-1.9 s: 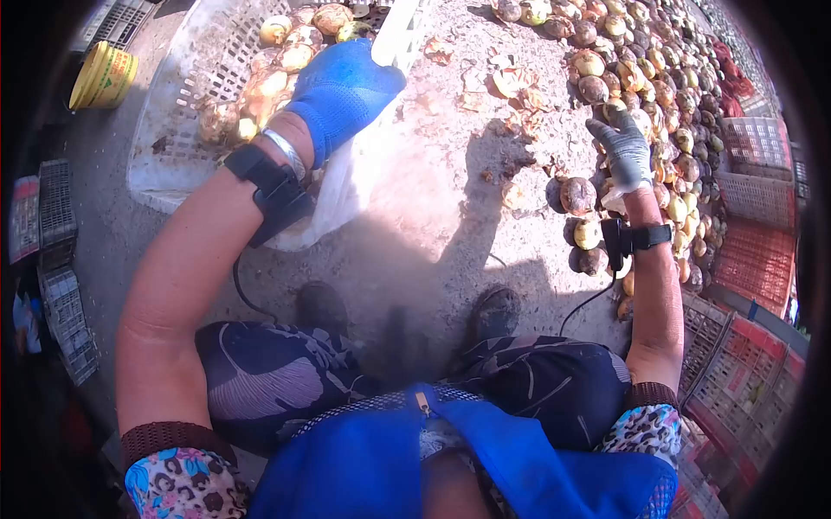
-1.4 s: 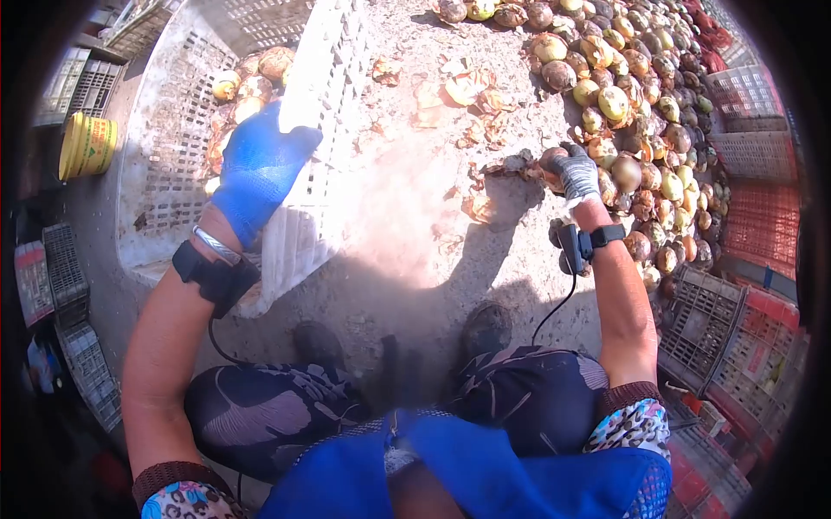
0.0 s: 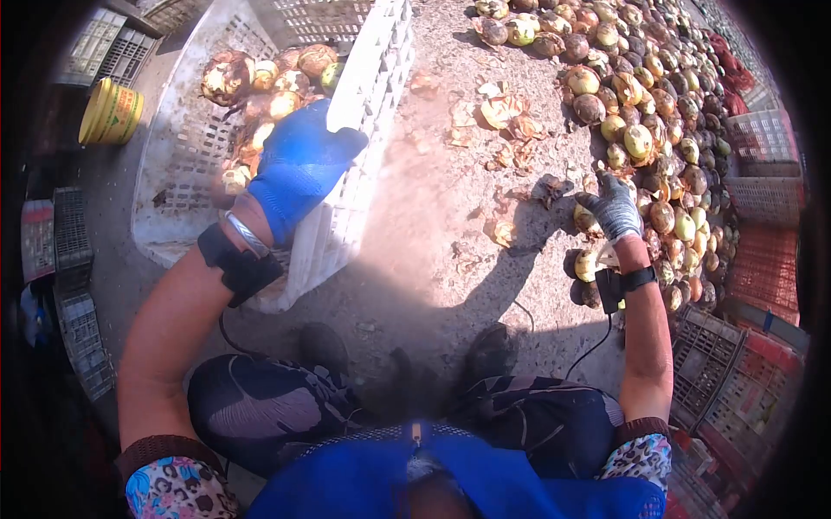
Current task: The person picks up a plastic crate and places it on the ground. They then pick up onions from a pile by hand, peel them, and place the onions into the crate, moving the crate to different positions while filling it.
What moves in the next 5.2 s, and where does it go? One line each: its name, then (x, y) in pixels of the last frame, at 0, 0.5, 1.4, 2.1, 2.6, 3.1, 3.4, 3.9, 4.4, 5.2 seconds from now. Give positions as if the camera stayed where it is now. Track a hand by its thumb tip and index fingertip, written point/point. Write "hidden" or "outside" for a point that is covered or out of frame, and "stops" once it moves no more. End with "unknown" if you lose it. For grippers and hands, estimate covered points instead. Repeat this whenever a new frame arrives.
white plastic crate: (273, 130) (264, 127) (320, 94) (314, 87) (248, 104) (317, 88) (344, 68) (336, 64) (324, 60) (329, 71)
tan onion: (588, 217) (578, 147) hidden hidden hidden hidden hidden hidden hidden hidden
pale green onion with loose skin: (638, 140) (638, 140) (638, 140) (636, 136) (517, 69) (230, 43) hidden hidden hidden hidden
small yellow-green onion: (613, 127) (613, 127) (613, 127) (613, 127) (613, 127) (613, 127) (613, 127) (584, 112) (243, 111) (243, 111)
right hand: (581, 200)/(600, 172) (573, 153)/(575, 132) (608, 187)/(613, 172) (618, 136)/(642, 128) (618, 168)/(627, 160) (528, 80)/(553, 58) (593, 111)/(619, 108) (566, 110)/(583, 103) (568, 77)/(579, 60) (591, 139)/(601, 118)

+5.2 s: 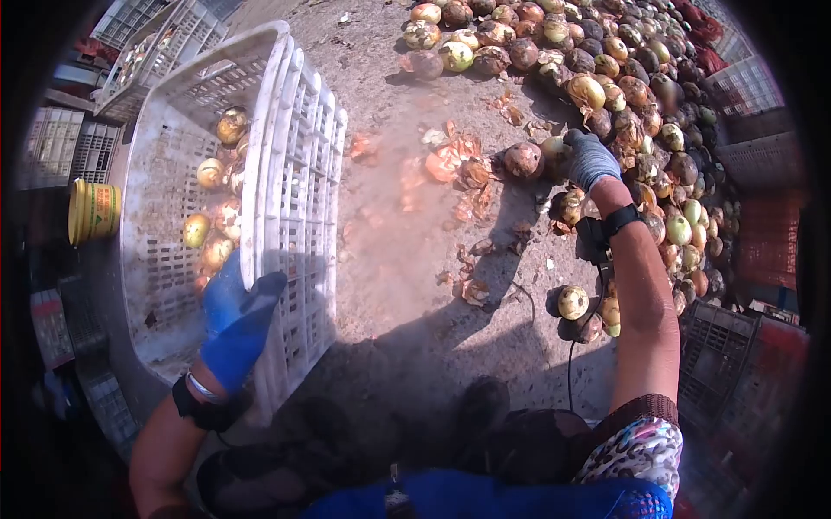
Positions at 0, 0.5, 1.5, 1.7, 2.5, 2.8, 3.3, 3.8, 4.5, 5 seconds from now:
white plastic crate: (234, 214) (234, 218) (202, 232) (220, 224) (248, 219) (243, 227) (193, 266) (246, 232) (242, 251) (195, 265)
purple-brown onion: (522, 161) (522, 161) (504, 136) (358, 76) hidden hidden hidden hidden hidden hidden
orange-brown onion: hidden hidden hidden hidden (566, 146) (145, 166) hidden hidden hidden hidden
green onion with dark patches: hidden hidden hidden hidden hidden hidden hidden (620, 210) (159, 140) (187, 147)
cream yellow onion: (573, 302) (573, 302) (573, 302) (573, 302) (573, 302) (573, 302) (573, 302) (573, 302) (573, 302) (577, 258)
left hand: (279, 277)/(279, 248) (282, 268)/(279, 244) (272, 269)/(253, 238) (280, 275)/(278, 250) (274, 273)/(273, 249) (272, 272)/(272, 246) (274, 274)/(261, 253) (270, 275)/(277, 242) (271, 268)/(277, 242) (278, 270)/(265, 254)
right hand: (556, 165)/(564, 135) (551, 163)/(572, 147) (491, 114)/(500, 108) (391, 62)/(374, 52) (554, 140)/(573, 123) (516, 200)/(530, 173) (514, 190)/(527, 169) (597, 245)/(604, 219) (589, 241)/(606, 194) (562, 259)/(572, 227)

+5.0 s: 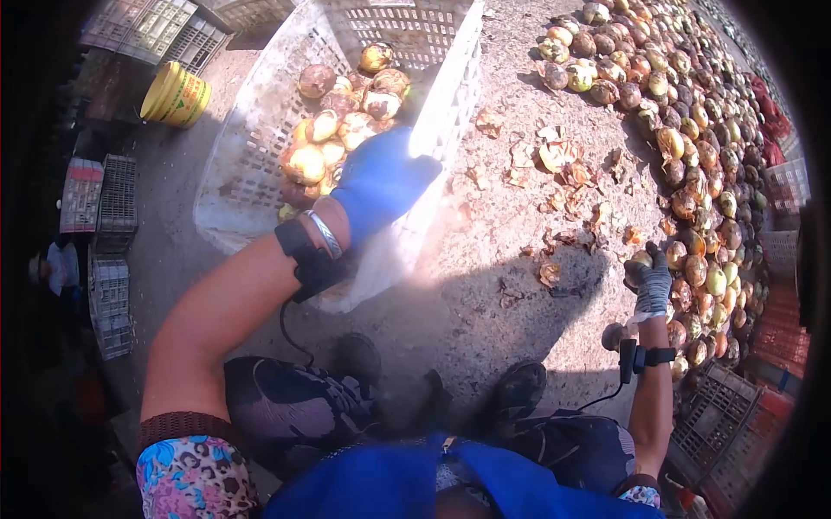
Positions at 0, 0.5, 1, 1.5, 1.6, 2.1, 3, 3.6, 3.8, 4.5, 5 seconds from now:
white plastic crate: (344, 130) (402, 146) (346, 136) (364, 134) (401, 133) (399, 135) (427, 88) (416, 97) (417, 116) (431, 118) (417, 122)
green onion with dark patches: (332, 55) (356, 74) stops
cream yellow onion: (639, 269) (318, 82) stops
dark purple onion: (614, 337) (614, 337) (627, 291) (313, 104) (313, 104) (313, 104) hidden hidden hidden hidden hidden
mottled yellow onion: hidden hidden hidden (662, 312) (662, 312) (652, 281) hidden hidden hidden hidden hidden
large golden onion: (670, 143) (670, 143) (670, 143) (670, 143) (670, 143) (670, 143) (667, 138) (615, 208) (608, 112) hidden hidden
round brown onion: hidden hidden hidden hidden (677, 254) (677, 254) (677, 254) (677, 254) (677, 254) (679, 248) (474, 28)
left hand: (433, 162)/(415, 151) (434, 162)/(439, 154) (431, 162)/(420, 151) (431, 162)/(428, 152) (431, 161)/(436, 150) (418, 163)/(427, 146) (443, 140)/(441, 124) (436, 141)/(438, 124) (433, 140)/(437, 122) (435, 137)/(440, 125) (428, 136)/(431, 122)
right hand: (628, 263)/(640, 242) (640, 318)/(657, 302) (626, 282)/(631, 257) (640, 338)/(670, 327) (643, 341)/(667, 333) (667, 273)/(667, 264) (664, 146)/(674, 124) (617, 198)/(625, 194) (608, 135)/(611, 112) (675, 267)/(694, 260) (637, 156)/(660, 127)

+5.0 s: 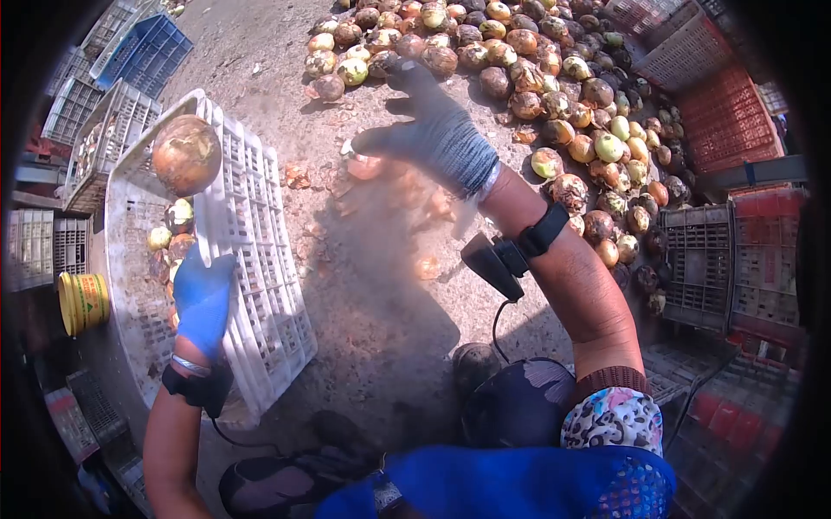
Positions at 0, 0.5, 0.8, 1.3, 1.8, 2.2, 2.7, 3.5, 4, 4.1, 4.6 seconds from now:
white plastic crate: (210, 253) (178, 264) (186, 261) (219, 237) (179, 263) (193, 270) (215, 254) (216, 271) (215, 257) (189, 265) (166, 295)
round brown onion: (186, 154) (145, 262) hidden hidden hidden hidden hidden hidden hidden hidden hidden
smooth light green onion: (547, 163) (528, 149) (325, 100) (144, 254) stops
dark brown onion: hidden hidden hidden (554, 128) (535, 148) (173, 132) hidden hidden hidden hidden hidden
mottled orange onion: hidden hidden hidden hidden hidden hidden hidden (570, 234) (563, 221) (551, 202) hidden
right hand: (381, 135)/(400, 78) (530, 156)/(534, 141) (344, 118)/(345, 75) (544, 138)/(562, 113) (520, 152)/(527, 144) (303, 103)/(317, 63) (550, 201)/(564, 173) (597, 185)/(604, 175) (556, 222)/(558, 207) (543, 188)/(546, 173) (569, 174)/(580, 149)

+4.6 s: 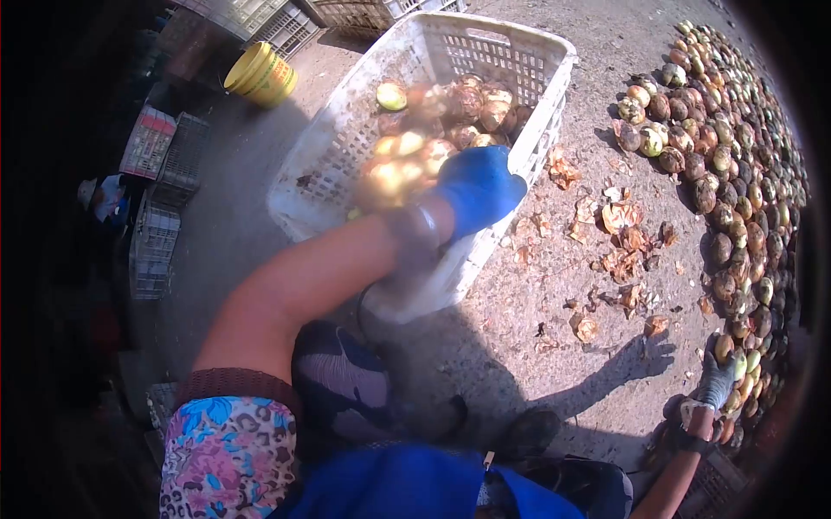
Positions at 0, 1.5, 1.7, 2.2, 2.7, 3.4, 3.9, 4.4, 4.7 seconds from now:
white plastic crate: (426, 149) (494, 183) (500, 184) (499, 188) (450, 158) (410, 155) (475, 183) (454, 158) (410, 157)
brown onion with ragged skin: hidden (686, 446) (688, 438) (670, 417) (706, 310) hidden hidden hidden hidden
smooth orange onion: (674, 433) (674, 433) (674, 433) (674, 433) (674, 433) (611, 398) (505, 152) hidden hidden
dusky brown onion: hidden hidden hidden hidden hidden hidden (674, 490) (659, 447) (691, 337)
left hand: (517, 181)/(504, 174) (512, 178)/(519, 169) (507, 175)/(508, 165) (496, 171)/(497, 163) (514, 176)/(507, 159) (484, 230)/(480, 210) (485, 224)/(485, 209) (484, 227)/(481, 212) (482, 228)/(478, 201)
right hand: (710, 360)/(728, 350) (643, 408)/(662, 403) (682, 427)/(698, 434) (663, 413)/(678, 414) (730, 309)/(727, 287) (608, 399)/(626, 385) (649, 325)/(680, 302) (649, 434)/(660, 434) (718, 320)/(712, 299)

